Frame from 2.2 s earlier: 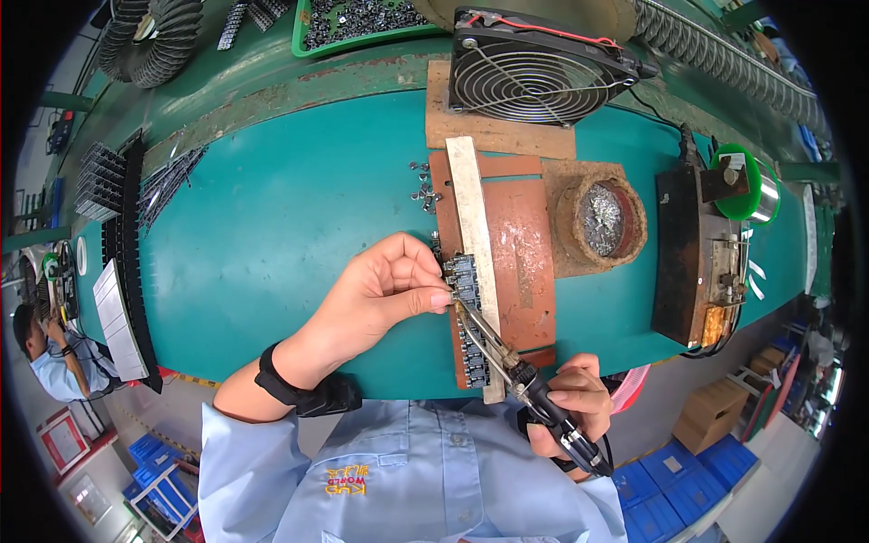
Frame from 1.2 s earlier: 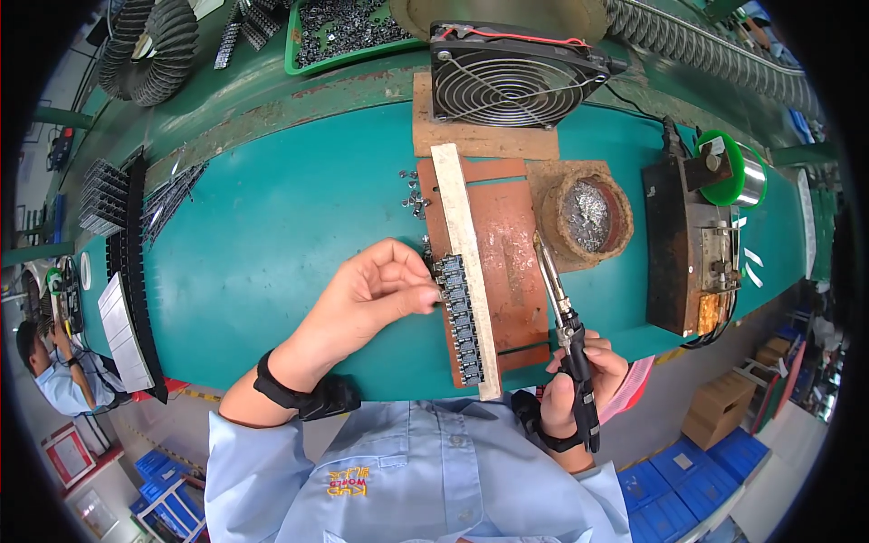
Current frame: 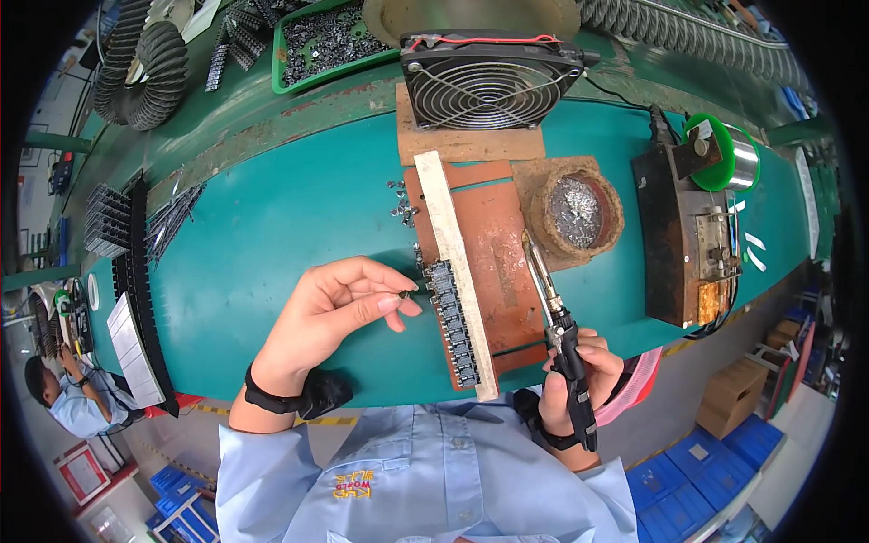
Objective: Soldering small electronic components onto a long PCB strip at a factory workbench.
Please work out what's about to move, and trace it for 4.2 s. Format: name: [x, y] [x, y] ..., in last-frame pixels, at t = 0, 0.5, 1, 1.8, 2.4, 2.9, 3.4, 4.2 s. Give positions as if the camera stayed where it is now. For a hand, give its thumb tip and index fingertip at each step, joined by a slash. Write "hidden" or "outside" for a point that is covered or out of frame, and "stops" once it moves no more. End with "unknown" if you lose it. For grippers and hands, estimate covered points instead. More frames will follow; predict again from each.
black-handled soldering iron: [565, 335] [562, 333] [558, 332] [558, 333] [559, 333] [559, 333] [557, 334] [541, 379]
small electronic component: [405, 295] [424, 314] [434, 313] stops
left hand: [397, 299]/[404, 289] [416, 311]/[421, 309] [426, 307]/[429, 314] [427, 314]/[427, 322] [423, 313]/[428, 324] [423, 310]/[426, 321] [423, 311]/[429, 319] [429, 313]/[435, 321]

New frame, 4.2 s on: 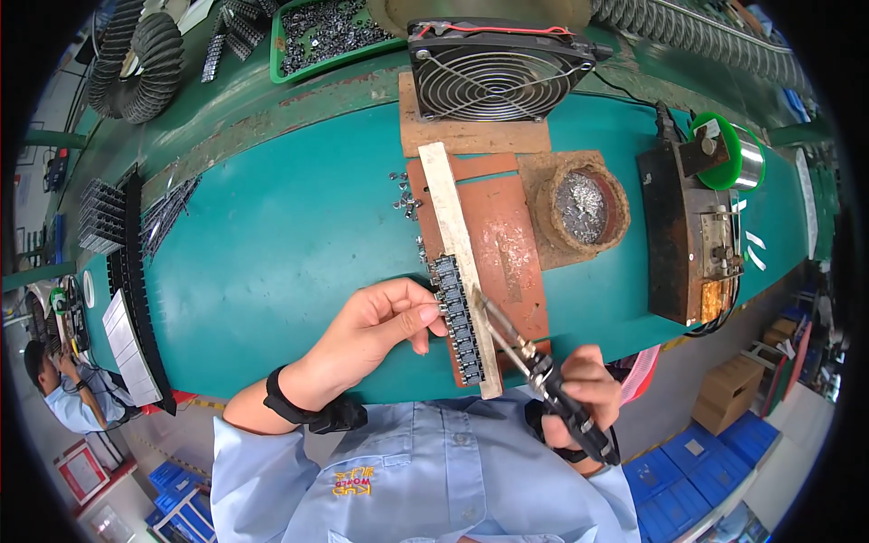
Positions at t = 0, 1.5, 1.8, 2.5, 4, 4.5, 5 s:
black-handled soldering iron: [546, 376] [524, 382] [524, 381] [608, 330] [527, 382] [591, 355] [596, 307]
right hand: [541, 410]/[576, 378] [522, 424]/[549, 392] [522, 423]/[550, 391] [580, 367]/[619, 343] [526, 423]/[554, 391] [564, 397]/[605, 367] [573, 346]/[613, 311]

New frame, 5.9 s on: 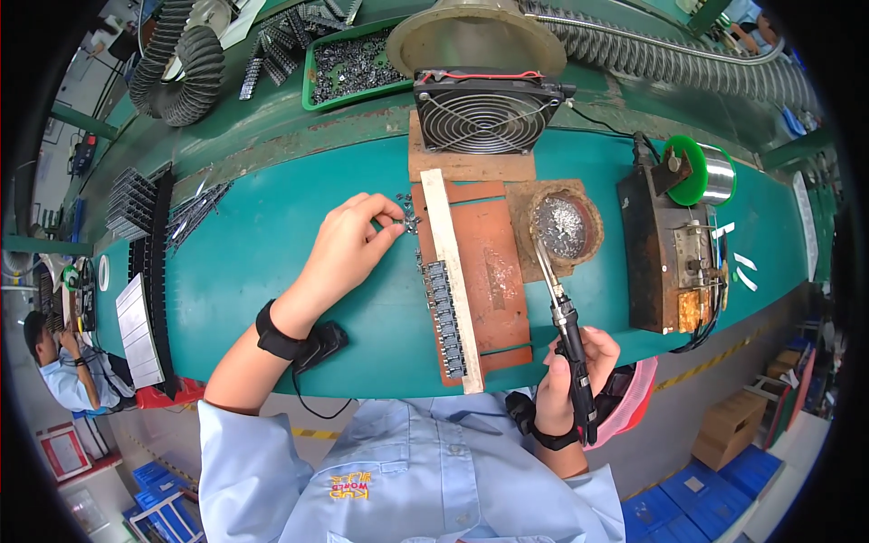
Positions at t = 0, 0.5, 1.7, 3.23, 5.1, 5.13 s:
small electronic component: [406, 224] [414, 275] [433, 325] stops
left hand: [398, 224]/[394, 220] [401, 280]/[404, 277] [425, 324]/[426, 300] [424, 321]/[427, 293] [423, 319]/[421, 288] [423, 320]/[421, 289]

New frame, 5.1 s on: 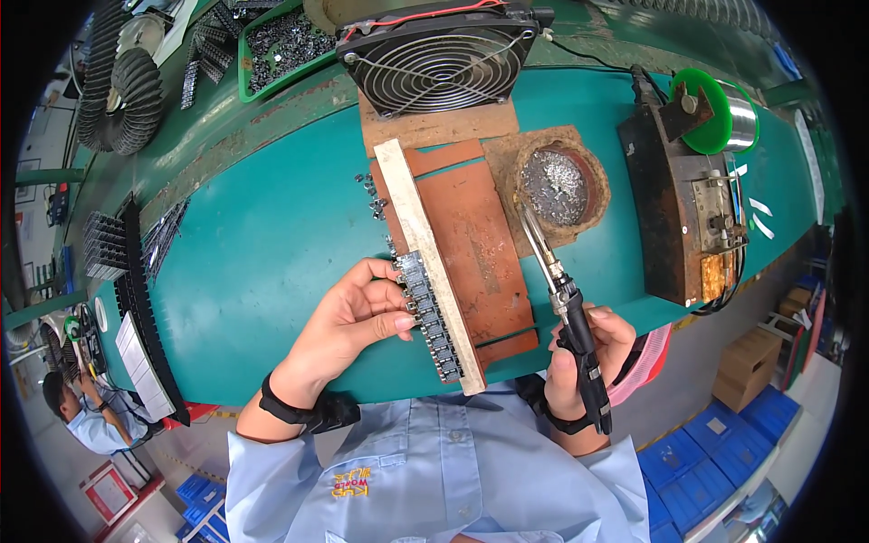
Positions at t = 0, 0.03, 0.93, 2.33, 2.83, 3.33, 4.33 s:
black-handled soldering iron: [568, 305] [568, 305] [523, 391] [516, 387] [514, 386] [607, 296] [515, 385]
right hand: [554, 359]/[596, 308] [554, 359]/[596, 308] [522, 431]/[553, 396] [515, 428]/[541, 392] [516, 426]/[539, 391] [585, 336]/[622, 309] [515, 424]/[541, 389]

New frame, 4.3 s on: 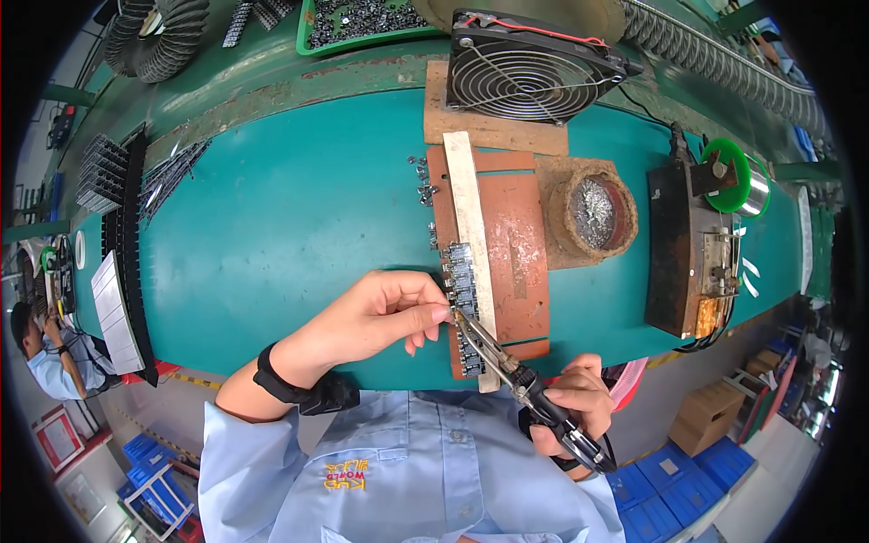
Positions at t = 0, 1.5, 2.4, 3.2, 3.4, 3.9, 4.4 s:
black-handled soldering iron: [528, 387] [595, 314] [585, 317] [588, 311] [587, 312] [587, 313] [581, 316]
small electronic component: hidden hidden hidden [421, 228] [422, 228] [420, 242] [417, 299]
left hand: [444, 312]/[440, 323] [430, 290]/[433, 298] [393, 173]/[391, 165] [403, 239]/[408, 230] [401, 240]/[409, 230] [395, 258]/[411, 243] [412, 303]/[408, 290]
right hand: [522, 425]/[553, 393] [572, 345]/[605, 321] [566, 339]/[599, 321] [572, 337]/[599, 316] unknown

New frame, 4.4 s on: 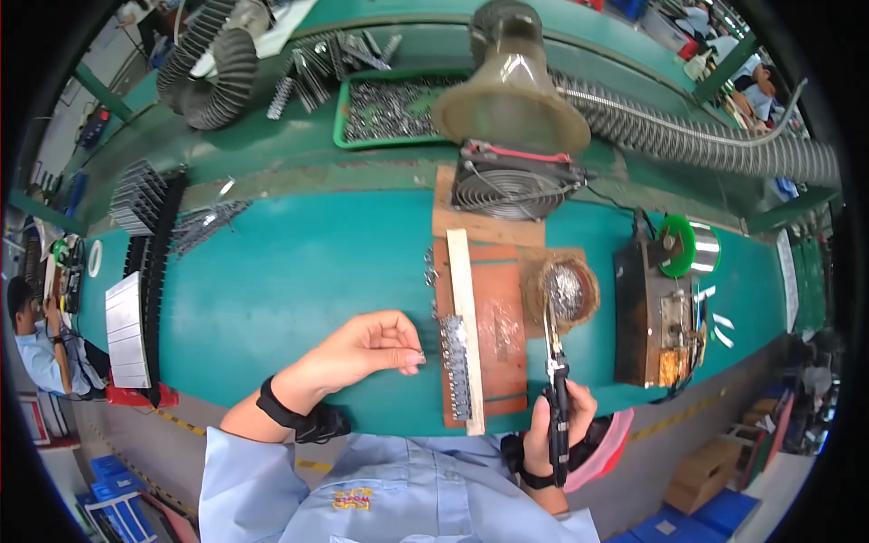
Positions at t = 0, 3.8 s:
black-handled soldering iron: [558, 377] [540, 441]
small electronic component: [424, 358] [454, 379]
left hand: [419, 361]/[417, 351] [449, 376]/[436, 365]
right hand: [541, 401]/[568, 383] [529, 467]/[553, 435]

